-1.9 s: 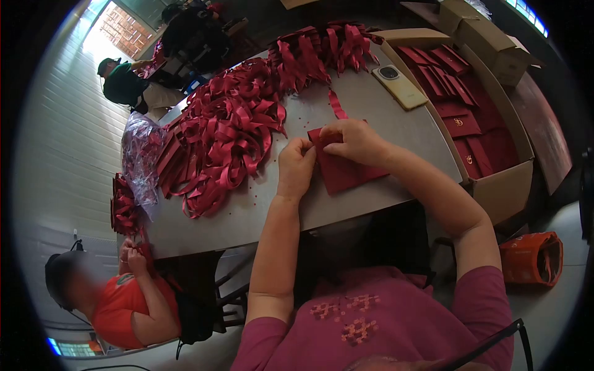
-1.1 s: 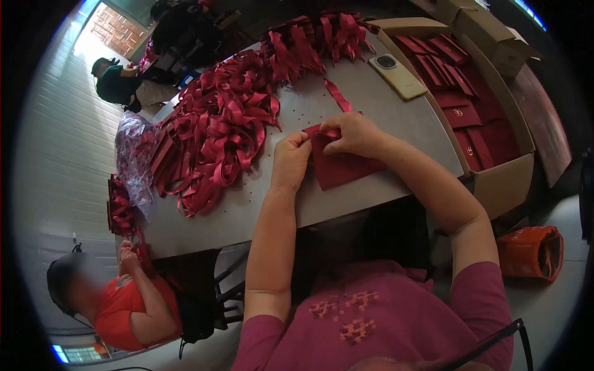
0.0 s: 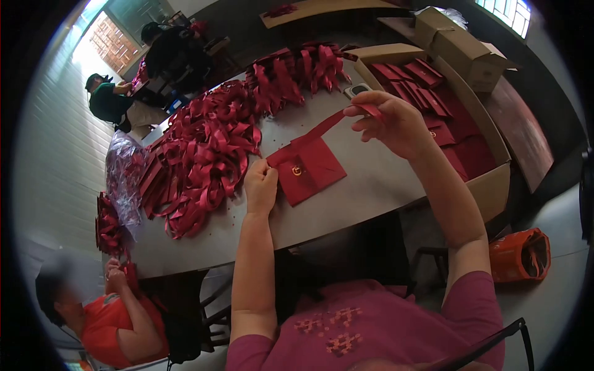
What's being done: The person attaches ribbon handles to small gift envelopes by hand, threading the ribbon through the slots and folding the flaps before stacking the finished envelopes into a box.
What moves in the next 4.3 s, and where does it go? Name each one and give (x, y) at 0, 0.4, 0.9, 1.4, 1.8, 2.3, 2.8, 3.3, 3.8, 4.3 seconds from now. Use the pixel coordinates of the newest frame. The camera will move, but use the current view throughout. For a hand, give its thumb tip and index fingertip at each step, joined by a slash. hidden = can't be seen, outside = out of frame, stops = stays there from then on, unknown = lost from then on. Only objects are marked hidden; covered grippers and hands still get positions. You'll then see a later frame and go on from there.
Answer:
red satin ribbon: (323, 128) (324, 124) (303, 153) (290, 160) (293, 159) (295, 161) (296, 156) (297, 154) (294, 154) (292, 156)
left hand: (271, 170)/(272, 171) (274, 173)/(282, 159) (268, 166)/(272, 159) (283, 183)/(282, 183) (284, 179)/(280, 176) (295, 192)/(288, 178) (292, 182)/(287, 173) (283, 172)/(282, 174) (291, 181)/(290, 177) (293, 182)/(291, 184)
right hand: (382, 105)/(354, 95) (357, 91)/(348, 89) (321, 126)/(301, 122) (307, 177)/(304, 173) (315, 184)/(308, 176) (318, 186)/(311, 178) (310, 179)/(309, 175) (304, 179)/(303, 176) stops

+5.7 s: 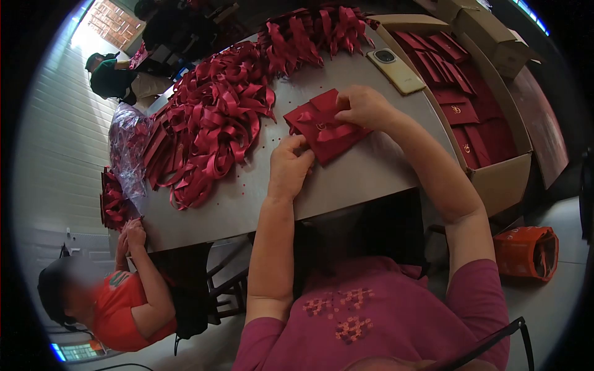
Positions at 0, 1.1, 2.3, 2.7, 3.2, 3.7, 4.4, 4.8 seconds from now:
red paper gift envelope with gold logo: (328, 127) (327, 129) (325, 130) (324, 132) (323, 138) (321, 143) (310, 127) (328, 139)
red satin ribbon: (332, 133) (330, 134) (321, 110) (317, 112) (283, 164) (285, 172) (278, 162) (279, 128)
left hand: (312, 149)/(313, 141) (308, 156)/(308, 163) (293, 146)/(290, 153) (288, 155)/(286, 157) (272, 177)/(270, 179) (237, 193)/(241, 197) (236, 172)/(240, 174) (229, 106)/(223, 112)
right hand: (340, 113)/(342, 109) (341, 94)/(338, 89) (337, 98)/(328, 96) (340, 89)/(327, 93) (334, 91)/(322, 105) (325, 104)/(319, 113) (344, 124)/(334, 119) (335, 91)/(339, 90)

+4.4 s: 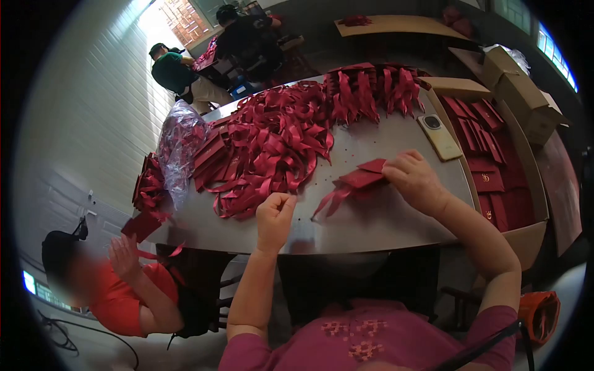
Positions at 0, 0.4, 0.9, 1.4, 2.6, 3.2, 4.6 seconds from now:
red paper gift envelope with gold logo: (364, 176) (376, 190) (376, 190) (376, 190) (377, 191) (383, 194) (382, 194)
red satin ribbon: (331, 199) (336, 171) (336, 171) hidden hidden (344, 194) (335, 168)
red satin ribbon: hidden (292, 134) (326, 138) (429, 204) (410, 212) (415, 213) (416, 212)
left hand: (292, 199)/(294, 201) (294, 139)/(287, 143) (321, 126)/(325, 128) (385, 167)/(386, 147) (358, 158)/(357, 156) (364, 164)/(361, 160) (361, 168)/(366, 165)
right hand: (393, 180)/(386, 174) (387, 148)/(389, 148) (331, 126)/(317, 117) (385, 155)/(387, 151) (387, 181)/(389, 176) (391, 183)/(392, 178) (384, 184)/(386, 178)

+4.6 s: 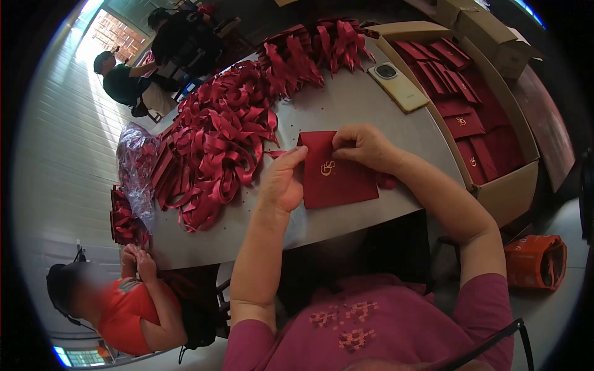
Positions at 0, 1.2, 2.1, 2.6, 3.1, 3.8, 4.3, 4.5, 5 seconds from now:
red paper gift envelope with gold logo: (338, 169) (335, 168) (323, 160) (319, 162) (324, 166) (327, 165) (328, 168) (328, 167) (334, 167)
red satin ribbon: (277, 154) (271, 155) (265, 154) (260, 153) (262, 155) (264, 156) (264, 162) stops
red satin ribbon: (384, 180) (381, 180) (354, 178) (345, 177) (351, 182) (347, 177) (351, 179) (353, 179) (372, 175)
left hand: (305, 147)/(310, 141) (318, 162)/(314, 147) (291, 145)/(295, 139) (291, 148)/(290, 141) (293, 148)/(292, 146) (299, 152)/(299, 143) (301, 152)/(302, 145) (302, 153)/(300, 147) (304, 156)/(303, 148)
right hand: (339, 156)/(340, 149) (335, 154)/(335, 147) (311, 149)/(312, 146) (305, 143)/(307, 144) (303, 150)/(309, 150) (307, 144)/(312, 146) (309, 147)/(313, 148) (308, 148)/(312, 149) (307, 148)/(313, 144)

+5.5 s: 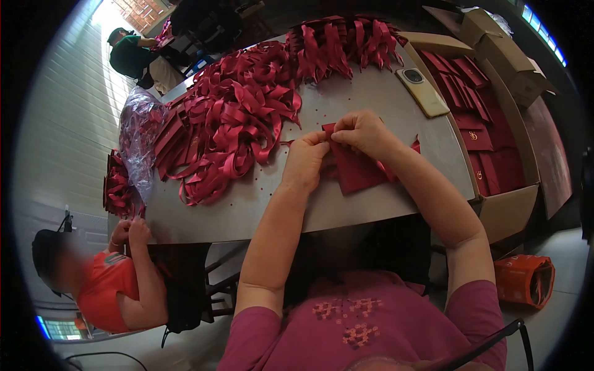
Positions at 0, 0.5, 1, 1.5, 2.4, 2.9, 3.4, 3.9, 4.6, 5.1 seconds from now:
red paper gift envelope with gold logo: (358, 160) (359, 154) (361, 153) (360, 150) (363, 147) (355, 140) (355, 138) (359, 138) (360, 136) (356, 141)
red satin ribbon: (287, 144) (286, 146) hidden hidden (298, 129) (316, 155) hidden hidden hidden hidden
red satin ribbon: (386, 170) (375, 144) (399, 159) (395, 139) (392, 87) (381, 119) (346, 120) (354, 120) (361, 112) (351, 118)
left hand: (330, 139)/(335, 131) (324, 142)/(332, 135) (324, 137)/(328, 137) (325, 139)/(325, 135) (329, 134)/(336, 128) (306, 133)/(306, 120) (324, 153)/(323, 154) (330, 157)/(327, 149) (333, 139)/(331, 137) (331, 147)/(331, 147)
right hand: (335, 135)/(337, 138) (389, 147)/(379, 135) (438, 179)/(423, 167) (454, 176)/(447, 152) (451, 58)/(439, 57) (412, 63)/(405, 72) (354, 143)/(349, 135) (360, 160)/(359, 151) (368, 157)/(365, 150) (363, 154)/(362, 149)

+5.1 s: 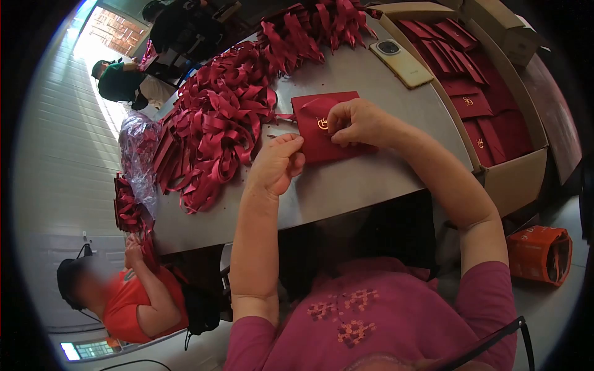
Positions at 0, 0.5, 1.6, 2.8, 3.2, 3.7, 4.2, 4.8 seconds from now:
red paper gift envelope with gold logo: (329, 127) (329, 128) (326, 118) (322, 121) (323, 119) (325, 119) (323, 119) (325, 113)
left hand: (302, 138)/(304, 138) (301, 134)/(301, 133) (304, 128)/(300, 127) (306, 140)/(304, 119) (313, 132)/(305, 115) (302, 133)/(301, 127) (304, 134)/(303, 132) (300, 137)/(304, 128)
right hand: (337, 141)/(336, 135) (335, 140)/(334, 134) (339, 132)/(335, 127) (334, 139)/(332, 136) (333, 138)/(331, 135) (323, 136)/(320, 133) (315, 133)/(314, 130) (313, 133)/(312, 126)

